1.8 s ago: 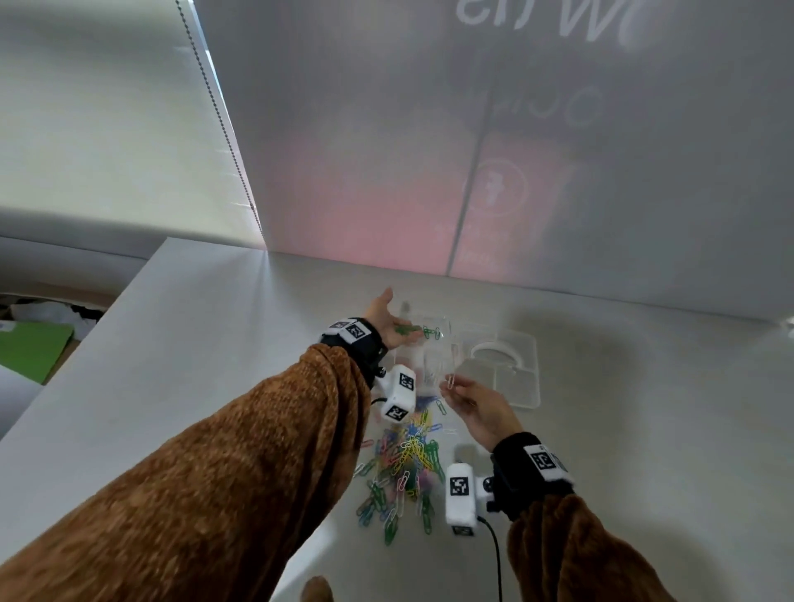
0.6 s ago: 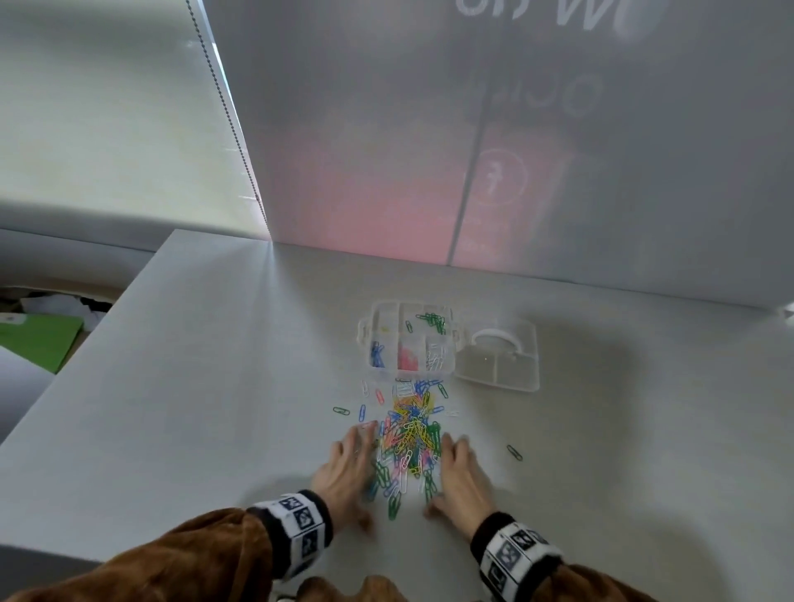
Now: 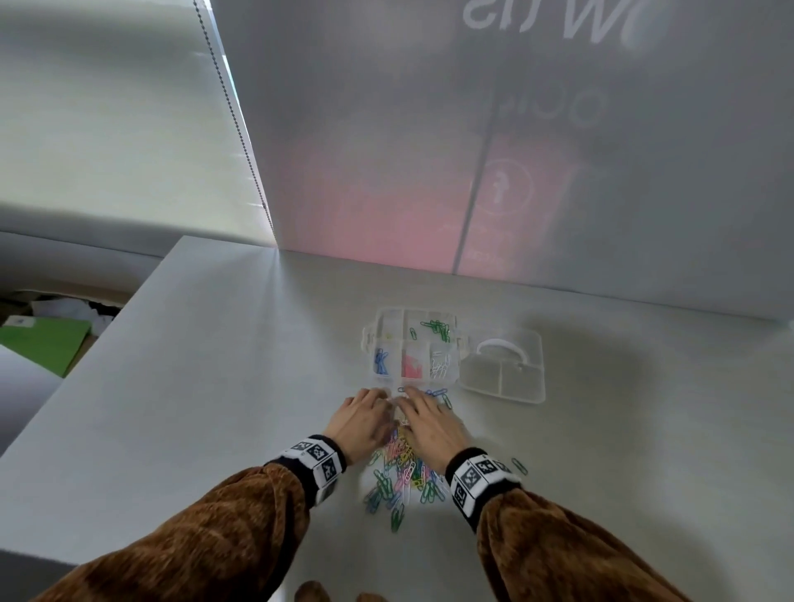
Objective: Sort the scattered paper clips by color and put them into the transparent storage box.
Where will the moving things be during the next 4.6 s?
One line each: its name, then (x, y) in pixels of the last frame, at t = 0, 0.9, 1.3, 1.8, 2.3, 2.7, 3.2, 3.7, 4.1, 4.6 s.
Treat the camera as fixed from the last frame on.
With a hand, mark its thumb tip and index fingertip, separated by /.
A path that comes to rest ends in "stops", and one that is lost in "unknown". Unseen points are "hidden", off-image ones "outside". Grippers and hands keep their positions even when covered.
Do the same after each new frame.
pile of colored paper clips: (403, 469) (412, 460) (404, 460) (397, 465) (409, 475) (406, 481) (406, 493) stops
left hand: (396, 423)/(394, 395) (369, 387)/(389, 346) (375, 437)/(401, 395) (366, 436)/(349, 389) (388, 509)/(399, 426) (379, 469)/(385, 450) (387, 417)/(416, 437) (399, 403)/(432, 432) (396, 395)/(439, 432) (397, 398)/(439, 426)
right hand: (401, 422)/(399, 393) (464, 456)/(491, 438) (411, 496)/(429, 439) (401, 477)/(408, 431) (418, 497)/(425, 448) (437, 463)/(433, 458) (409, 440)/(400, 426) (431, 433)/(429, 423) (409, 443)/(419, 432) (422, 422)/(429, 424)

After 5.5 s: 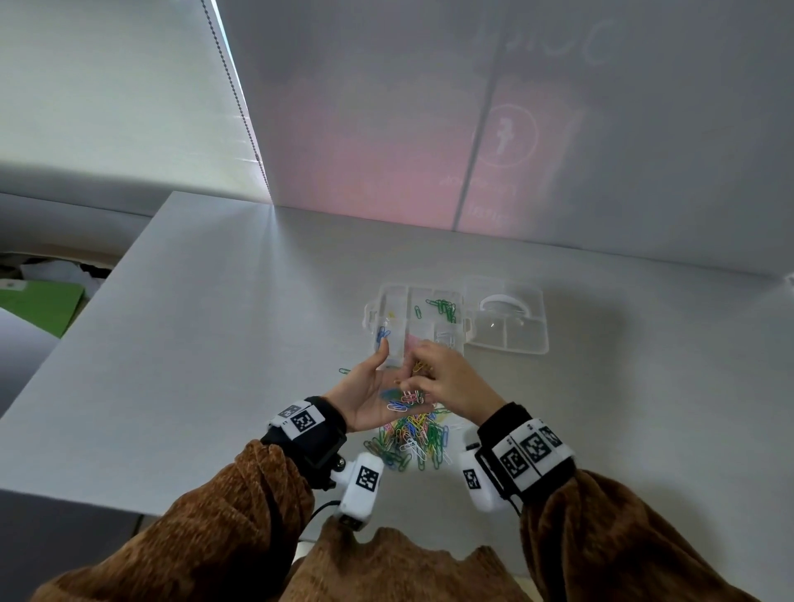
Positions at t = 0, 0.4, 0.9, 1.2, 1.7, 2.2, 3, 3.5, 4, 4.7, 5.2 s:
handful of mixed paper clips: (406, 396) (376, 396) (368, 387) (382, 385) (381, 384) (383, 382) (384, 386) (381, 388) stops
small bunch of yellow paper clips: hidden (412, 333) (387, 303) stops
left hand: (390, 342)/(437, 371) (351, 352)/(398, 381) (347, 346)/(395, 375) (350, 343)/(401, 373) (360, 339)/(408, 371) (362, 336)/(412, 370) (374, 336)/(418, 366) (367, 340)/(414, 373) (361, 339)/(412, 371) (369, 338)/(412, 370) (364, 332)/(416, 372)
right hand: (404, 381)/(407, 378) (422, 317)/(401, 321) (404, 288)/(394, 287) (411, 340)/(403, 338) (402, 379)/(397, 361) (421, 353)/(419, 360) (398, 369)/(390, 365) (402, 341)/(405, 341) (392, 346)/(389, 338) (400, 348)/(399, 352) (380, 390)/(385, 380)

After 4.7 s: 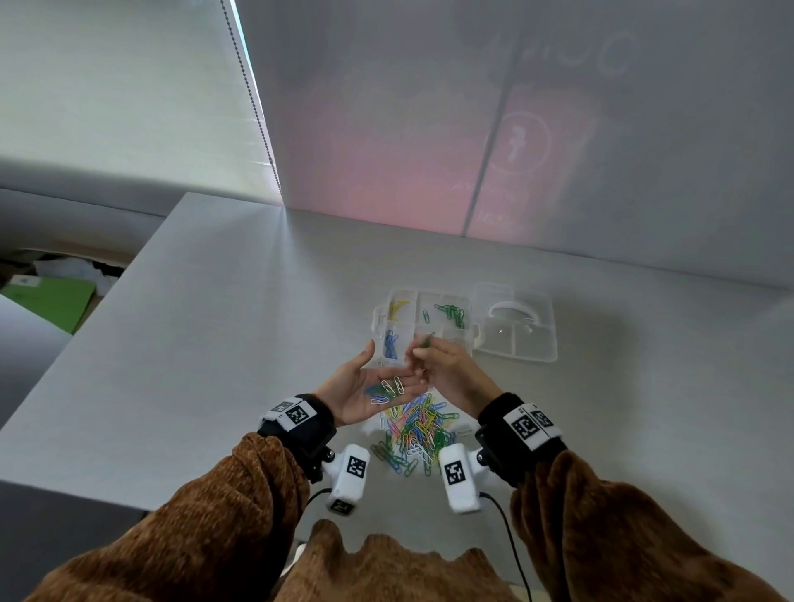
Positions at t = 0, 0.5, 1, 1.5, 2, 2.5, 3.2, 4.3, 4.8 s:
left hand: (378, 341)/(420, 374) (374, 335)/(425, 376) (378, 340)/(436, 381) (373, 333)/(423, 368) (374, 335)/(419, 375) (396, 358)/(420, 368) (399, 373)/(424, 371) (363, 343)/(408, 368) (388, 341)/(425, 371)
right hand: (410, 352)/(408, 356) (389, 393)/(393, 384) (393, 391)/(396, 385) (395, 370)/(400, 367) (392, 400)/(390, 389) (417, 369)/(427, 368) (402, 386)/(410, 381) (446, 311)/(437, 303) (400, 374)/(402, 368)

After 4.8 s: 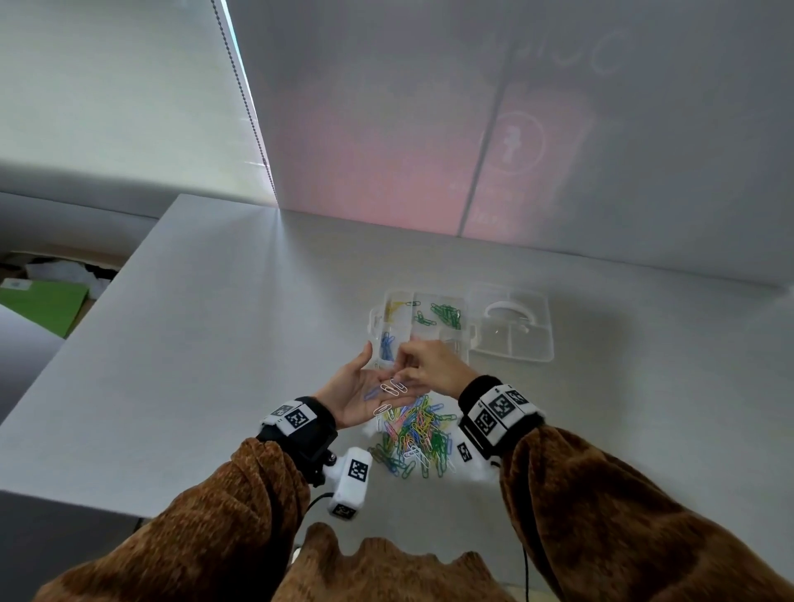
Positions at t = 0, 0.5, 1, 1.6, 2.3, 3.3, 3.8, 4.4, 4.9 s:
pile of colored paper clips: (414, 437) (414, 437) (414, 437) (414, 437) (414, 437) (414, 437) (419, 421) (410, 433) (413, 438)
handful of mixed paper clips: (388, 393) (379, 395) (368, 422) (392, 414) hidden hidden hidden hidden hidden
left hand: (384, 343)/(422, 374) (371, 344)/(413, 359) (369, 385)/(400, 407) (397, 384)/(416, 401) (420, 284)/(463, 320) (378, 420)/(365, 365) (408, 455)/(408, 388) (390, 402)/(402, 390) (391, 352)/(420, 381)
right hand: (396, 376)/(399, 370) (380, 381)/(379, 377) (407, 356)/(408, 357) (509, 375)/(490, 385) (510, 367)/(491, 368) (501, 403)/(498, 396) (417, 442)/(422, 395) (426, 402)/(425, 398) (428, 379)/(429, 380)

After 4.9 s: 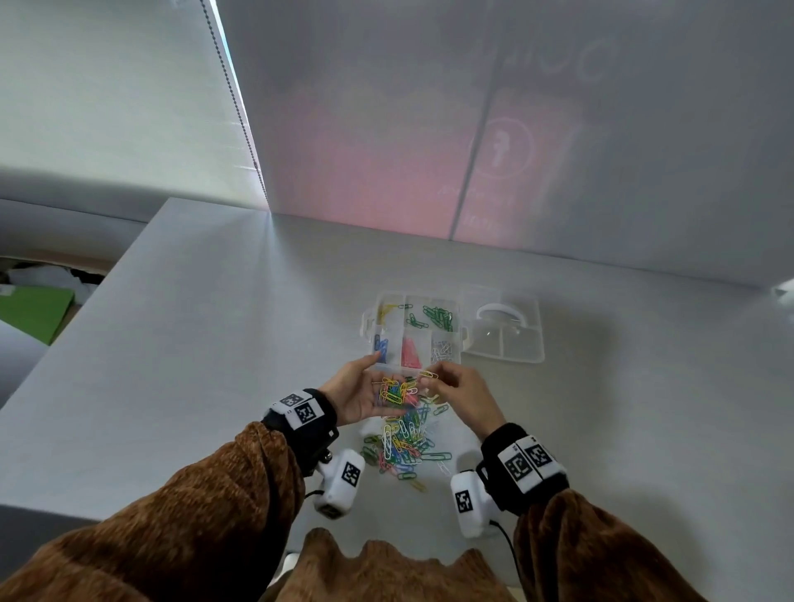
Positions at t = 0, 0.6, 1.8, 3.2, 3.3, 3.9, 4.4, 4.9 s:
handful of mixed paper clips: (398, 391) (407, 393) (408, 391) (401, 376) (406, 373) (411, 372) (396, 387) (365, 376)
left hand: (384, 355)/(413, 383) (399, 352)/(433, 379) (402, 348)/(434, 378) (379, 326)/(431, 354) (379, 325)/(432, 352) (384, 326)/(438, 357) (387, 354)/(417, 374) (340, 344)/(381, 365)
right hand: (421, 380)/(421, 382) (415, 376)/(413, 366) (427, 368)/(423, 358) (411, 373)/(415, 365) (412, 373)/(408, 357) (425, 353)/(427, 359) (435, 354)/(428, 358) (401, 301)/(386, 297)

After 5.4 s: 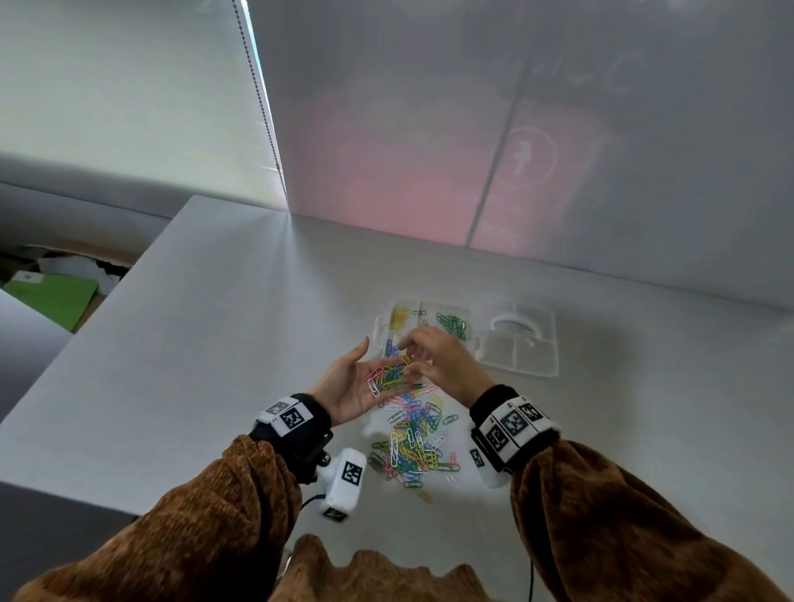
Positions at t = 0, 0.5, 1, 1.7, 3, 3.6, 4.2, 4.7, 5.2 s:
handful of mixed paper clips: (390, 379) (391, 382) (396, 385) (388, 385) (393, 380) (387, 382) (385, 387) (358, 390) (370, 381)
left hand: (371, 339)/(412, 366) (374, 339)/(417, 370) (394, 382)/(418, 368) (391, 364)/(418, 368) (387, 392)/(416, 361) (398, 362)/(420, 360) (375, 346)/(411, 372) (352, 352)/(388, 375) (357, 337)/(399, 364)
right hand: (405, 366)/(401, 347) (403, 367)/(394, 354) (421, 343)/(418, 353) (408, 351)/(404, 347) (405, 359)/(415, 356) (393, 374)/(392, 364) (404, 336)/(411, 334) (404, 305)/(405, 302) (405, 355)/(399, 350)

